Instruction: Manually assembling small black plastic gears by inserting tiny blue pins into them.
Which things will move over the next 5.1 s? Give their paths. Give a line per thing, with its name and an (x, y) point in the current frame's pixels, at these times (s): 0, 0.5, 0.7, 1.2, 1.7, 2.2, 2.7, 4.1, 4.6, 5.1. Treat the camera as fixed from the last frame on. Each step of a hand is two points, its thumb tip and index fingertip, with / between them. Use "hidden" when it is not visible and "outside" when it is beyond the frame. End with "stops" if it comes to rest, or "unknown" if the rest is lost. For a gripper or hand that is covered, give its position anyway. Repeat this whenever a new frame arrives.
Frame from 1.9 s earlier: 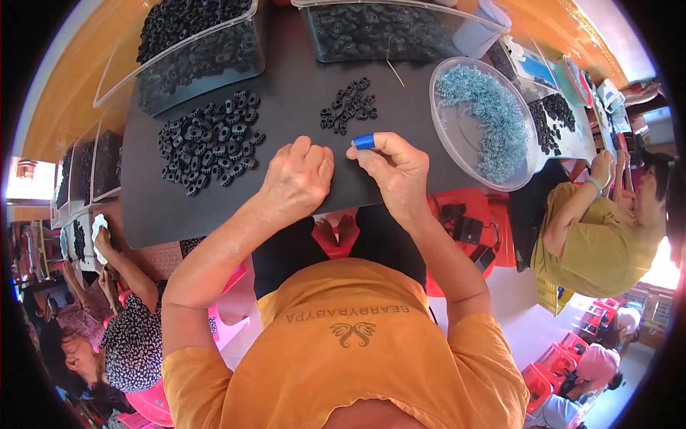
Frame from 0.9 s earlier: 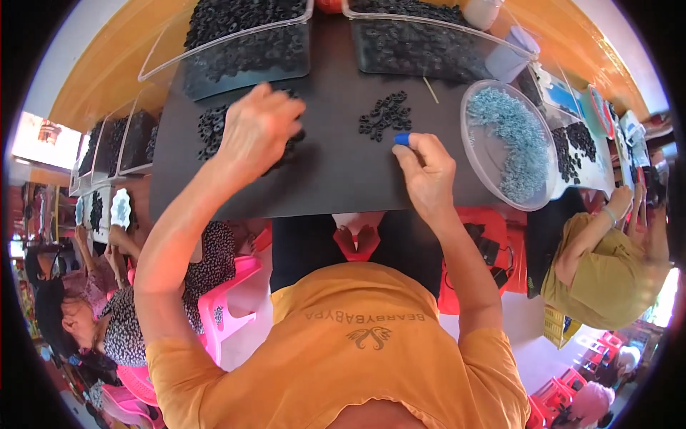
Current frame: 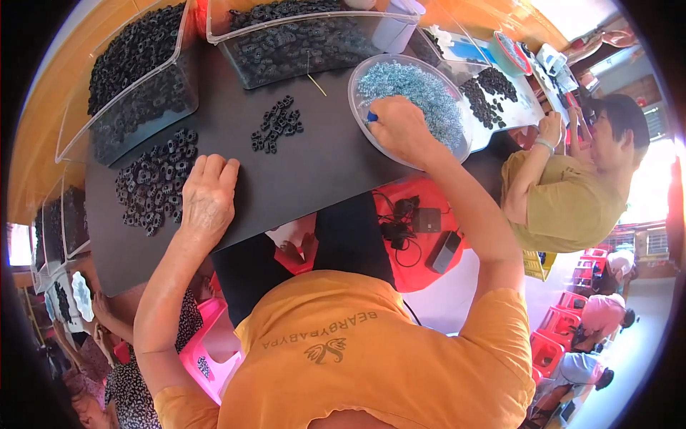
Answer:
black plastic gear housing: hidden (230, 179) (232, 176) (254, 169) hidden hidden hidden (254, 183) (248, 175) (243, 167)
tiny blue spring pin: hidden hidden (336, 115) (262, 165) (257, 156) (255, 154) (257, 158) hidden hidden (253, 153)
tiny blue spring pin: hidden hidden hidden hidden hidden hidden hidden hidden (280, 142) (266, 157)
left hand: (225, 183)/(233, 164) (231, 187)/(228, 174) (237, 183)/(232, 171) (259, 178)/(256, 164) (253, 163)/(256, 167) (250, 158)/(251, 162) (256, 161)/(255, 163) (262, 159)/(262, 164) (258, 153)/(251, 149) (251, 175)/(246, 165)
right hand: (372, 123)/(381, 120) (379, 112)/(390, 110) (343, 122)/(352, 113) (271, 166)/(273, 162) (265, 163)/(263, 155) (264, 158)/(262, 149) (264, 156)/(263, 151) (270, 162)/(273, 157) (289, 147)/(294, 140) (276, 162)/(279, 152)

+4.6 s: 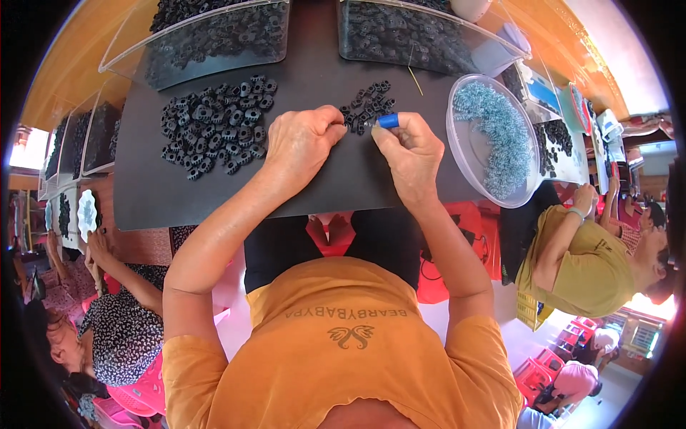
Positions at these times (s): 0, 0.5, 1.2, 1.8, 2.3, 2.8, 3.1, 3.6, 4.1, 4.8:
black plastic gear housing: (327, 148) (324, 138) (325, 152) (329, 173) (334, 164) (335, 163) (334, 162) (332, 153) (335, 162) (335, 166)
tiny blue spring pin: (368, 124) (352, 135) (338, 150) (334, 172) hidden hidden hidden hidden hidden hidden
small black plastic insert: hidden hidden hidden hidden hidden hidden (377, 141) (366, 151) (353, 162) (344, 165)
left hand: (341, 128)/(334, 121) (331, 149)/(327, 136) (330, 161)/(326, 147) (331, 183)/(335, 168) (337, 176)/(338, 160) (339, 174)/(337, 159) (338, 170)/(335, 158) (335, 159)/(334, 148) (336, 168)/(337, 154) (334, 167)/(339, 157)
right hand: (375, 133)/(383, 128) (360, 144)/(367, 135) (352, 158)/(358, 146) (343, 176)/(352, 167) (397, 123)/(409, 117) (401, 129)/(405, 124) (388, 147)/(395, 139) (350, 176)/(355, 166) (365, 173)/(367, 158) (352, 163)/(352, 158)

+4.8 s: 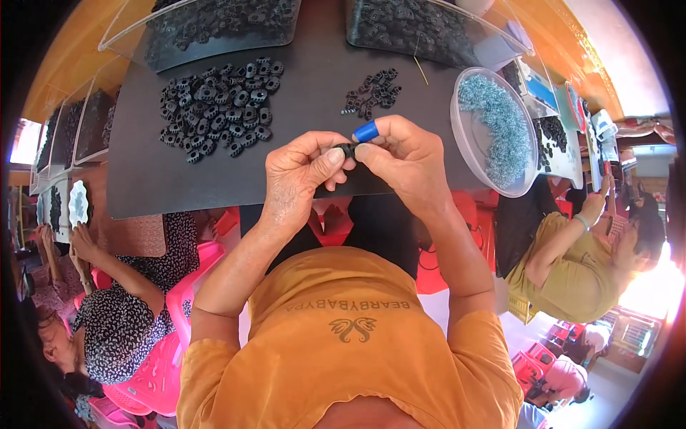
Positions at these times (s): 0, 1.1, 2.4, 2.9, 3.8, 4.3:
left hand: (342, 151)/(347, 142) (333, 146)/(336, 141) (335, 123)/(336, 118) (286, 68)/(304, 51) (304, 133)/(309, 119) (313, 133)/(319, 116)
right hand: (361, 148)/(361, 142) (354, 149)/(359, 136) (374, 150)/(373, 141) (377, 148)/(378, 138) (357, 122)/(354, 118) (347, 129)/(347, 122)

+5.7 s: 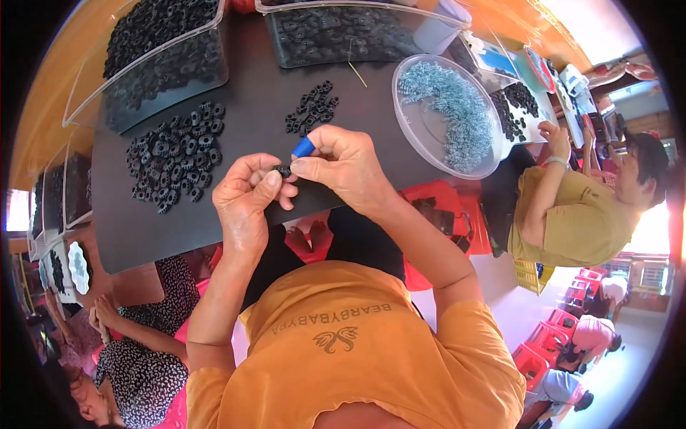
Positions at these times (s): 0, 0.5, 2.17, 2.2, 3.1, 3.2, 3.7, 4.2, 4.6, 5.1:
black plastic gear housing: (282, 171) (299, 173) (285, 162) (285, 162) (286, 166) (286, 166) (285, 167) (287, 172) (287, 172) (284, 154)
left hand: (278, 168)/(279, 161) (299, 174)/(305, 164) (281, 164)/(284, 157) (281, 163)/(284, 156) (282, 168)/(286, 158) (282, 168)/(287, 157) (284, 169)/(289, 161) (288, 172)/(292, 163) (290, 175)/(291, 167) (277, 160)/(278, 145)
right hand: (297, 165)/(299, 160) (309, 170)/(312, 164) (314, 155)/(311, 146) (311, 156)/(309, 147) (297, 157)/(297, 150) (298, 156)/(295, 148) (301, 166)/(296, 154) (302, 166)/(302, 163) (302, 170)/(306, 163) (323, 158)/(321, 140)

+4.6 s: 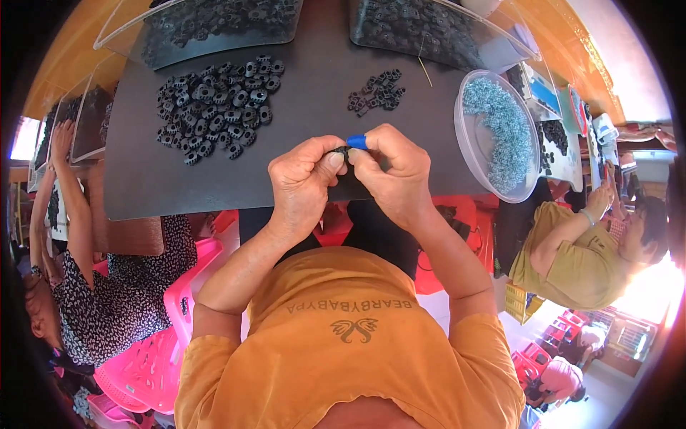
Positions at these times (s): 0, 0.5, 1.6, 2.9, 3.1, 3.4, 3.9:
black plastic gear housing: (340, 151) (340, 132) hidden hidden hidden hidden hidden
black plastic gear housing: hidden hidden hidden hidden hidden (303, 119) (338, 144)
tiny blue spring pin: hidden hidden hidden (458, 127) (430, 134) (389, 142) (352, 148)
left hand: (342, 155)/(346, 147) (331, 136)/(336, 121) (352, 115)/(360, 110) (259, 118)/(266, 113) (264, 119)/(262, 117) (291, 122)/(294, 110) (332, 151)/(341, 137)
right hand: (355, 153)/(362, 147) (378, 146)/(381, 127) (485, 134)/(488, 130) (462, 138)/(467, 138) (435, 145)/(440, 144) (395, 152)/(404, 151) (361, 157)/(367, 158)

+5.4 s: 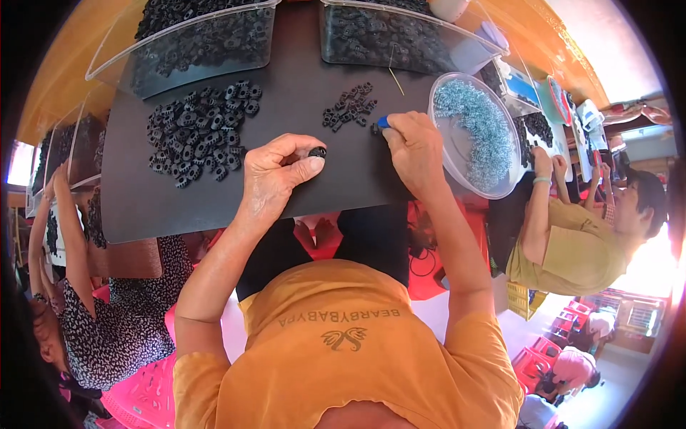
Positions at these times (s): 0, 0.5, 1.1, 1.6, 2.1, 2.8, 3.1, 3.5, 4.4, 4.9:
black plastic gear housing: (317, 153) (317, 152) (321, 157) (324, 159) (324, 167) (326, 169) (323, 166) (326, 166) hidden hidden
small black plastic insert: (375, 129) (364, 138) (348, 152) (333, 156) (332, 165) (334, 167) hidden hidden hidden hidden
left hand: (322, 161)/(320, 150) (323, 163)/(321, 148) (326, 167)/(326, 151) (328, 167)/(330, 154) (330, 174)/(331, 162) (332, 178)/(332, 165) (332, 172)/(330, 163) (332, 171)/(330, 162) (311, 180)/(315, 168) (321, 189)/(319, 180)
right hand: (388, 132)/(389, 124) (382, 136)/(383, 130) (353, 154)/(353, 143) (339, 160)/(338, 150) (337, 168)/(346, 161) (342, 170)/(352, 163) (336, 168)/(347, 161) (344, 172)/(348, 166) (356, 165)/(355, 154) (360, 165)/(359, 155)

